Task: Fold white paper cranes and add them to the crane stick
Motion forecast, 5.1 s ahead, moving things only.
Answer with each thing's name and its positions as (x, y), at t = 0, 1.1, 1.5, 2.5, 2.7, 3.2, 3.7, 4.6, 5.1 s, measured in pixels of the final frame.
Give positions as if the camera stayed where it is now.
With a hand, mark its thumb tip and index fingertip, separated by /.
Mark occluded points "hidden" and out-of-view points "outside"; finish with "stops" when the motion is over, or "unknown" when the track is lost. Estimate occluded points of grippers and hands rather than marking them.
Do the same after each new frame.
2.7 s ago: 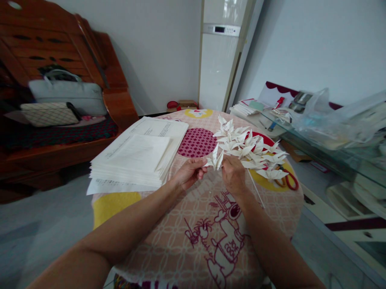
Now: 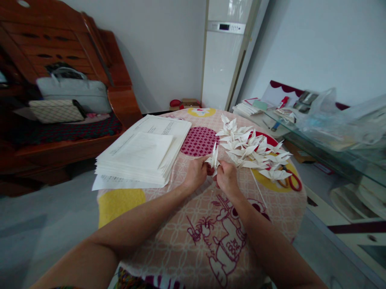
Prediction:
white paper crane: (214, 160) (218, 158) (212, 162) (212, 162) (215, 163) (211, 169) (210, 172) (212, 169) (212, 168)
left hand: (209, 166)/(216, 164) (211, 175)/(215, 155) (206, 158)/(205, 165) (210, 161)/(208, 163) (210, 160)/(207, 160) (214, 162)/(212, 163) (215, 164)/(212, 166) stops
right hand: (220, 166)/(211, 167) (225, 165)/(221, 162) (222, 163)/(216, 158) (222, 162)/(219, 161) (224, 162)/(220, 163) (217, 168)/(213, 169) stops

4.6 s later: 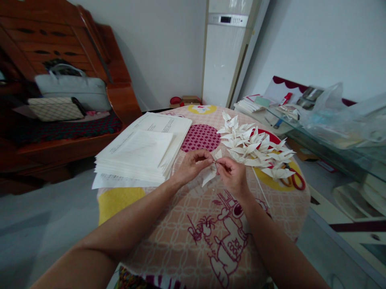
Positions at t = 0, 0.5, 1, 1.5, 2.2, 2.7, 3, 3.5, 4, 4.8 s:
left hand: (215, 161)/(212, 164) (216, 161)/(212, 165) (215, 162)/(212, 166) (216, 162)/(212, 167) (217, 164)/(215, 168) (218, 168)/(216, 169) (216, 170)/(215, 170) (214, 166)/(213, 168) (213, 164)/(213, 156) (217, 167)/(213, 166)
right hand: (217, 165)/(214, 166) (218, 165)/(214, 168) (218, 166)/(215, 168) (216, 165)/(216, 168) (215, 165)/(216, 166) (216, 168)/(215, 166) (216, 170)/(214, 166) (217, 169)/(215, 168) (224, 161)/(223, 162) (218, 166)/(219, 171)

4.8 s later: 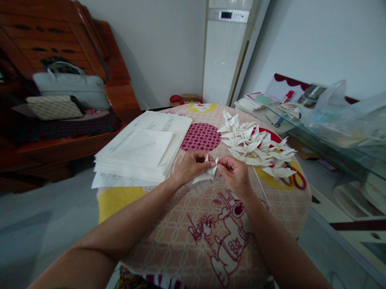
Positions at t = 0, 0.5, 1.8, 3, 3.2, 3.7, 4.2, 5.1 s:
white paper crane: (209, 169) (213, 170) (217, 173) (219, 174) (219, 175) (220, 177) (217, 166) (212, 154)
left hand: (218, 166)/(213, 165) (215, 162)/(215, 157) (220, 163)/(223, 165) (220, 165)/(223, 167) (220, 165)/(222, 168) (219, 167)/(224, 169) (209, 161)/(212, 158) (210, 161)/(206, 156)
right hand: (218, 165)/(219, 170) (217, 168)/(219, 172) (219, 163)/(218, 168) (220, 163)/(218, 166) (220, 165)/(219, 167) (219, 166)/(220, 170) (229, 161)/(227, 160) (223, 163)/(224, 158)

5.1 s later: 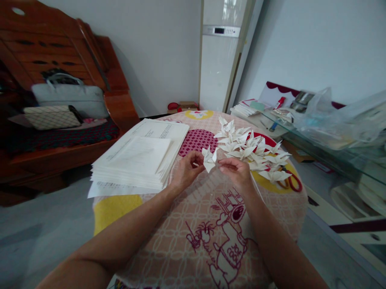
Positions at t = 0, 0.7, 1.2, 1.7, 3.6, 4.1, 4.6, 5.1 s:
white paper crane: (209, 160) (213, 160) (213, 162) (212, 161) (218, 173) (229, 173) stops
left hand: (207, 166)/(203, 162) (213, 171)/(206, 164) (212, 169)/(205, 165) (204, 155)/(204, 161) unknown
right hand: (220, 168)/(221, 164) (214, 169)/(215, 168) (214, 170)/(215, 170) (216, 169)/(213, 173) (226, 170)/(228, 173) (226, 174)/(228, 179) (230, 170)/(233, 177) (237, 171)/(239, 179)

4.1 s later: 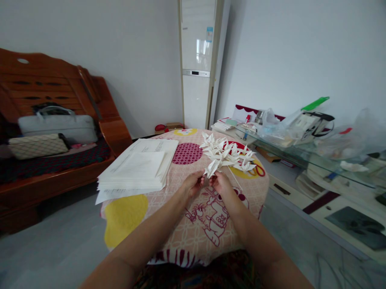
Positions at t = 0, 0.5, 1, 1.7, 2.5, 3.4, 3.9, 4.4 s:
white paper crane: (212, 169) (211, 170) (211, 170) (214, 169) (227, 167) (235, 170) stops
right hand: (210, 170)/(212, 173) (212, 167)/(216, 172) (218, 167)/(220, 172) (218, 167)/(221, 172) (234, 165)/(234, 170) (240, 172)/(240, 172) unknown

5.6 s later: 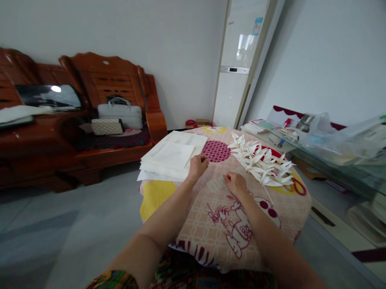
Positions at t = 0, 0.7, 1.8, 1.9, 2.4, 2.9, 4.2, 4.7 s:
square white paper sheet: (174, 155) (174, 157) (171, 154) (172, 154) (173, 150) (175, 151) (214, 169) (230, 180)
left hand: (207, 160)/(209, 163) (187, 160)/(183, 156) (183, 156)/(181, 156) (182, 156)/(180, 155) (183, 157)/(181, 156) (181, 156)/(181, 157) (220, 181)/(224, 176) (218, 194)/(226, 188)
right hand: (224, 176)/(226, 181) (225, 177)/(227, 182) (225, 176)/(227, 181) (225, 176)/(227, 181) (225, 177)/(227, 181) (225, 177)/(227, 181) (232, 180)/(226, 179) (241, 198)/(239, 202)

